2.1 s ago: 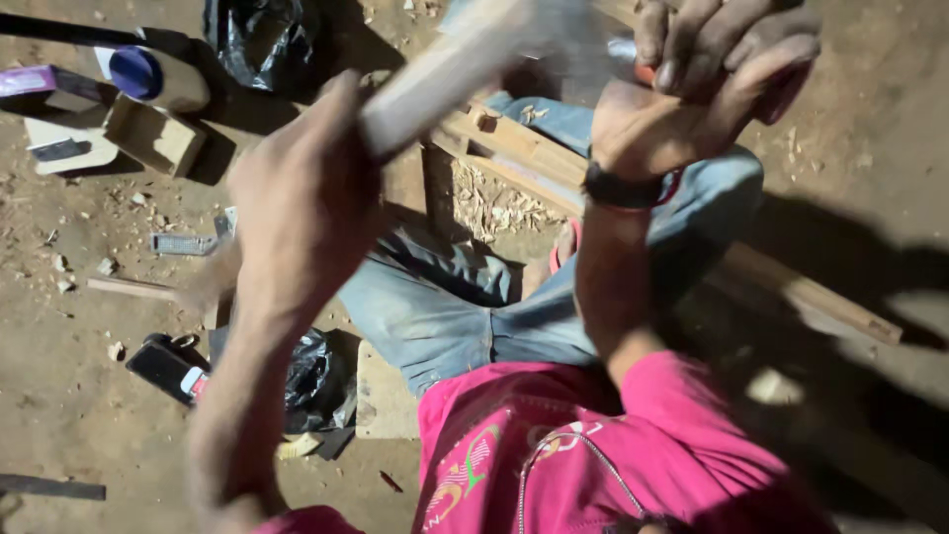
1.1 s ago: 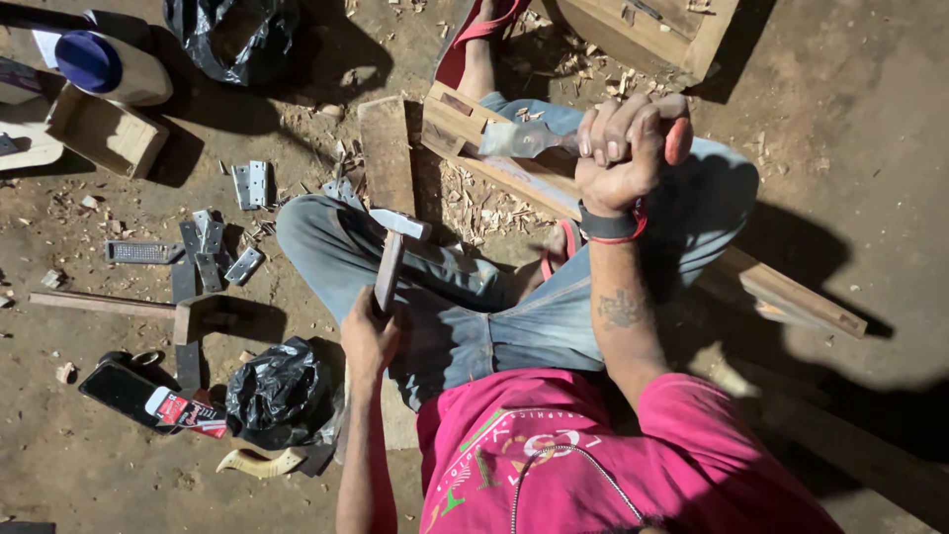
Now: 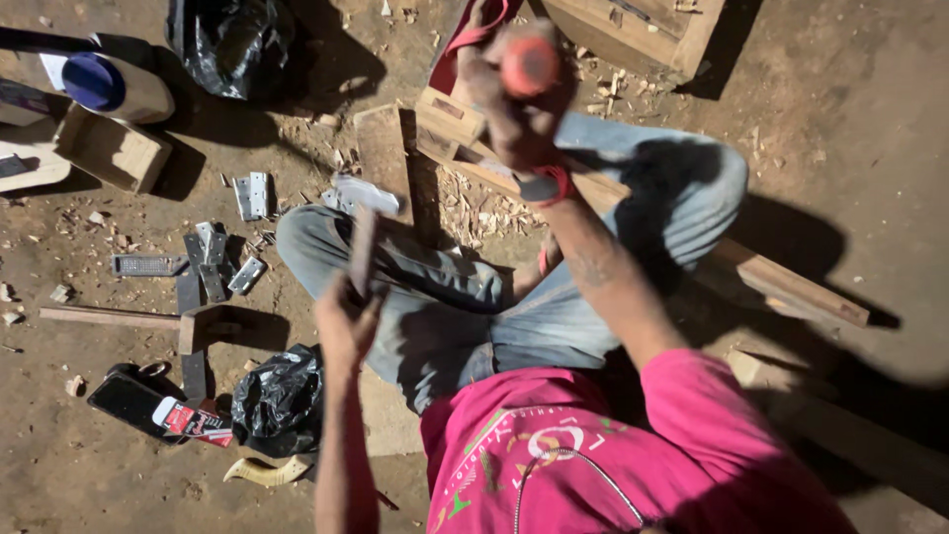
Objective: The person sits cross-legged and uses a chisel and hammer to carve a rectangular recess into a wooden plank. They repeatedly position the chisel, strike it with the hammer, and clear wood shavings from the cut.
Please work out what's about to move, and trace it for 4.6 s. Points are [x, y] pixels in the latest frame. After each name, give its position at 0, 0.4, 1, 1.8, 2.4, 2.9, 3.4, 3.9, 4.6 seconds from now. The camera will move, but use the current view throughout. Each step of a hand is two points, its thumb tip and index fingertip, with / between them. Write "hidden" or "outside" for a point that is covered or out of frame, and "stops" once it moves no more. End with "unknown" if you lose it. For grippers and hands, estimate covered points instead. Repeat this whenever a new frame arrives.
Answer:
hammer with wooden handle: [360, 274] [385, 156] [443, 290] [466, 252] stops
wide chisel with orange handle: [519, 82] [504, 120] [579, 99] [341, 273] [464, 236] [484, 234] [490, 231] [484, 222] [483, 224]
left hand: [388, 282]/[363, 282] [333, 206]/[331, 154] [477, 258]/[454, 243] [354, 276]/[360, 257] [457, 300]/[449, 261] [479, 285]/[473, 252] [486, 282]/[477, 252] [479, 273]/[469, 244] [476, 270]/[467, 241]
right hand: [478, 73]/[497, 62] [460, 77]/[483, 56] [557, 66]/[579, 58] [473, 138]/[493, 85] [547, 150]/[585, 100] [501, 196]/[566, 130] [504, 191]/[568, 129] [503, 183]/[565, 126] [506, 183]/[566, 124]

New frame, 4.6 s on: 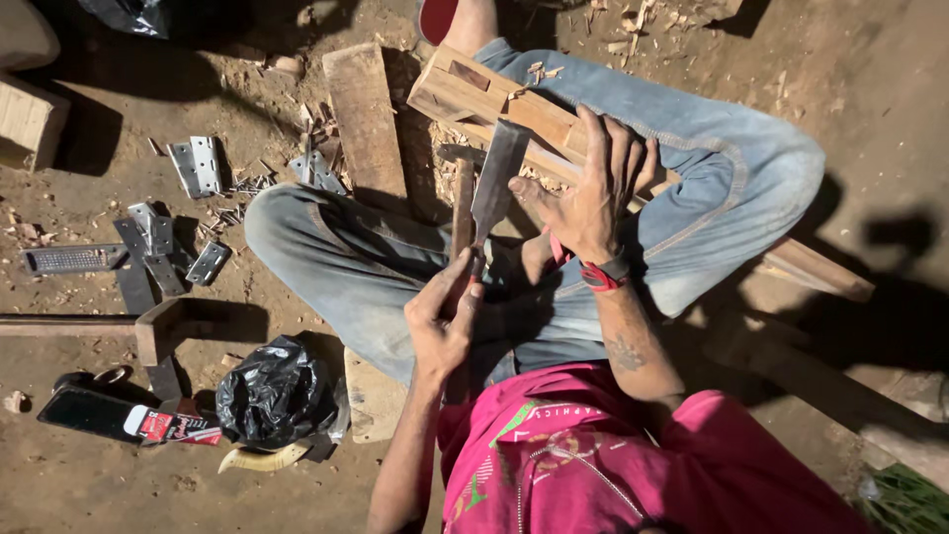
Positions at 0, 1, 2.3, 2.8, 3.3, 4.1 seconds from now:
left hand: [476, 284]/[463, 251] [455, 277]/[448, 243] [465, 280]/[457, 246] [459, 279]/[455, 243] [464, 276]/[459, 243] [470, 274]/[461, 240]

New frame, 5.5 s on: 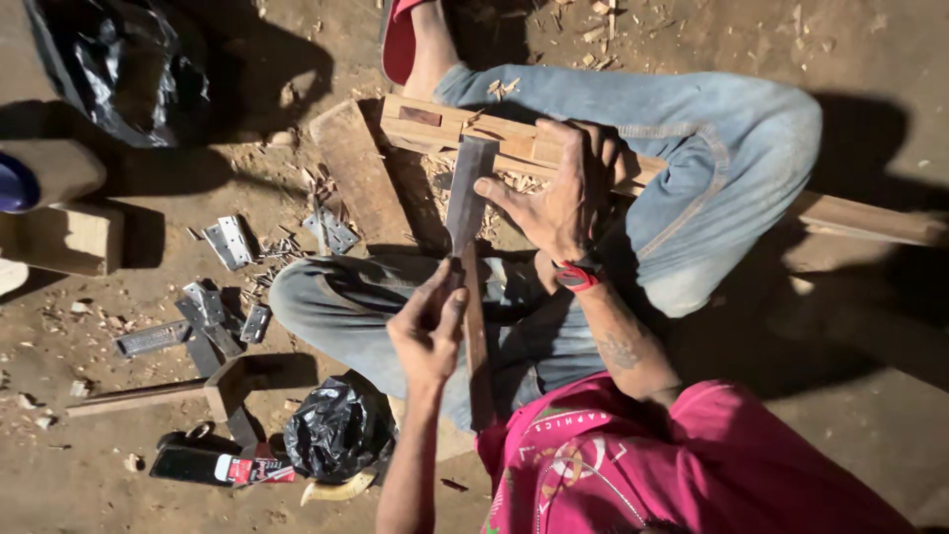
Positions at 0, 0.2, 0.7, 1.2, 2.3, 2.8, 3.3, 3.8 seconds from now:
wide chisel with orange handle: [458, 246] [473, 251] [478, 255] [478, 253] [407, 302] [503, 279] [520, 281] [529, 279]
left hand: [468, 293]/[453, 265] [466, 289]/[449, 261] [484, 294]/[464, 269] [478, 296]/[460, 270] [428, 348]/[404, 313] [504, 333]/[490, 300] [535, 327]/[511, 300] [542, 326]/[520, 299]
right hand: [481, 187]/[547, 128] [480, 182]/[547, 120] [485, 189]/[549, 131] [490, 189]/[553, 133] [517, 115]/[530, 55] [521, 229]/[583, 139] [525, 224]/[579, 135] [530, 220]/[579, 139]

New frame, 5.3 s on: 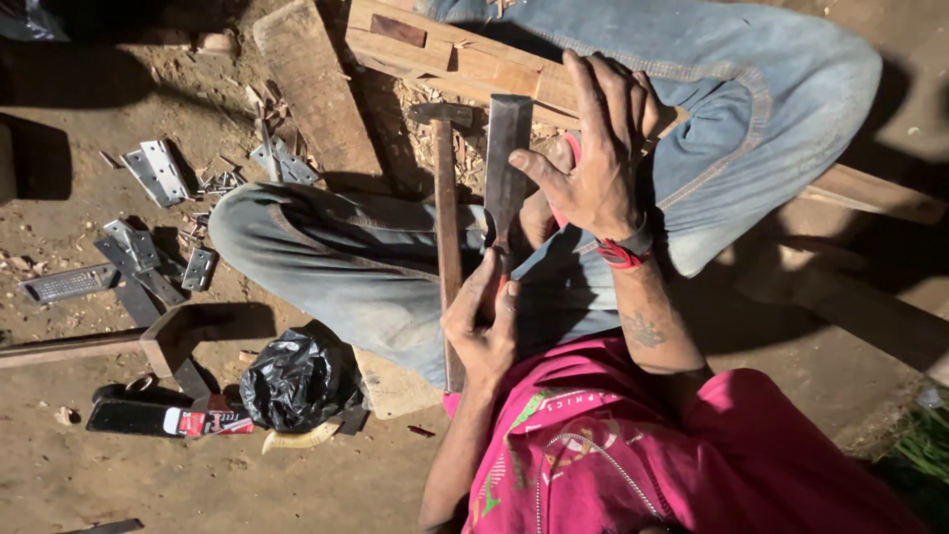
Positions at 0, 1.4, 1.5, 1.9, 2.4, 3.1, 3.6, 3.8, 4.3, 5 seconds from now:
wide chisel with orange handle: [500, 228] [485, 218] [484, 218] [482, 215] [480, 214] [482, 209] [492, 205] [480, 206] [497, 210] [484, 214]
left hand: [508, 284]/[489, 254] [484, 277]/[465, 244] [484, 277]/[466, 245] [480, 274]/[463, 240] [472, 268]/[454, 237] [479, 259]/[465, 222] [480, 256]/[462, 222] [493, 261]/[480, 229] [496, 261]/[476, 227] [488, 267]/[467, 233]
right hand: [509, 160]/[575, 57] [497, 156]/[570, 49] [498, 155]/[575, 46] [497, 147]/[572, 47] [498, 143]/[572, 47] [504, 136]/[572, 47] [502, 135]/[573, 44] [508, 135]/[577, 44] [510, 133]/[579, 45] [488, 146]/[570, 41]

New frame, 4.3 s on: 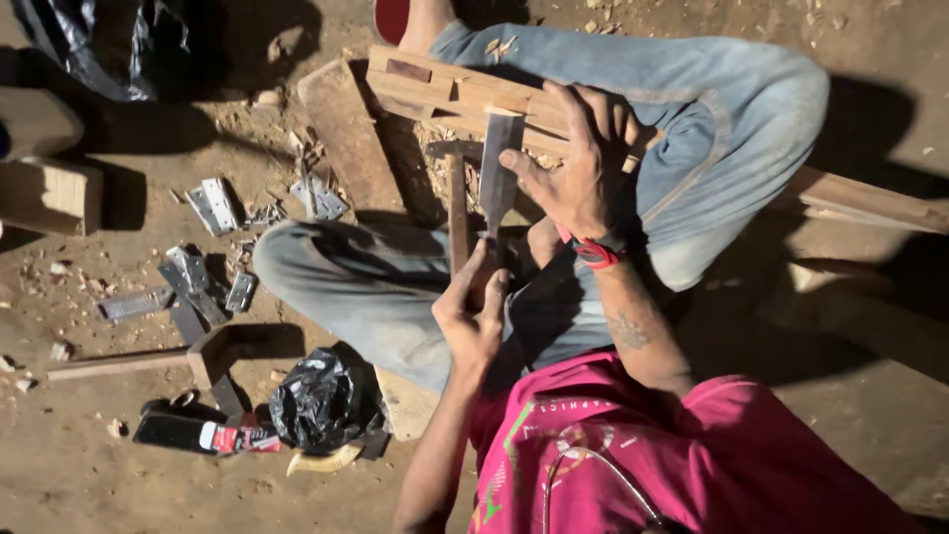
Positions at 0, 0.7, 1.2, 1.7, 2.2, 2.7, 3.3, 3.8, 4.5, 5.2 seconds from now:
wide chisel with orange handle: [492, 227] [481, 231] [475, 226] [467, 218] [470, 214] [453, 214] [472, 210] [475, 208] [424, 245] [477, 232]
left hand: [496, 276]/[477, 245] [489, 282]/[469, 251] [483, 278]/[462, 248] [468, 272]/[450, 242] [471, 262]/[451, 234] [464, 264]/[451, 234] [467, 254]/[448, 226] [477, 258]/[459, 230] [439, 295]/[416, 265] [474, 287]/[461, 254]
right hand: [499, 158]/[554, 82] [480, 169]/[545, 79] [478, 166]/[544, 74] [472, 157]/[538, 69] [475, 146]/[537, 67] [479, 144]/[539, 74] [482, 140]/[537, 75] [486, 136]/[545, 73] [501, 95]/[510, 70] [508, 168]/[560, 76]

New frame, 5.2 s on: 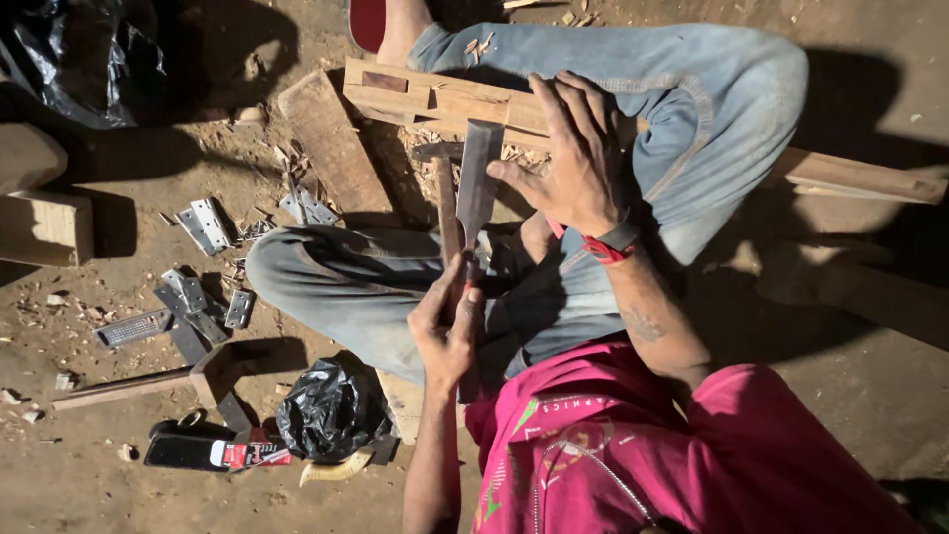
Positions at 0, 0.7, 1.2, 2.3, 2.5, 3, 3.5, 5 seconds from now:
wide chisel with orange handle: [470, 237] [471, 231] [483, 218] [480, 210] [466, 217] [448, 218] [447, 214] [440, 205]
left hand: [471, 291]/[456, 259] [472, 284]/[457, 254] [487, 269]/[472, 241] [484, 257]/[468, 231] [468, 268]/[453, 235] [453, 273]/[439, 244] [451, 263]/[436, 237] [448, 257]/[434, 230]
right hand: [496, 172]/[541, 79] [487, 164]/[539, 70] [491, 149]/[534, 75] [491, 137]/[535, 76] [485, 149]/[532, 77] [456, 150]/[509, 69] [459, 145]/[509, 71] [441, 125]/[499, 69]

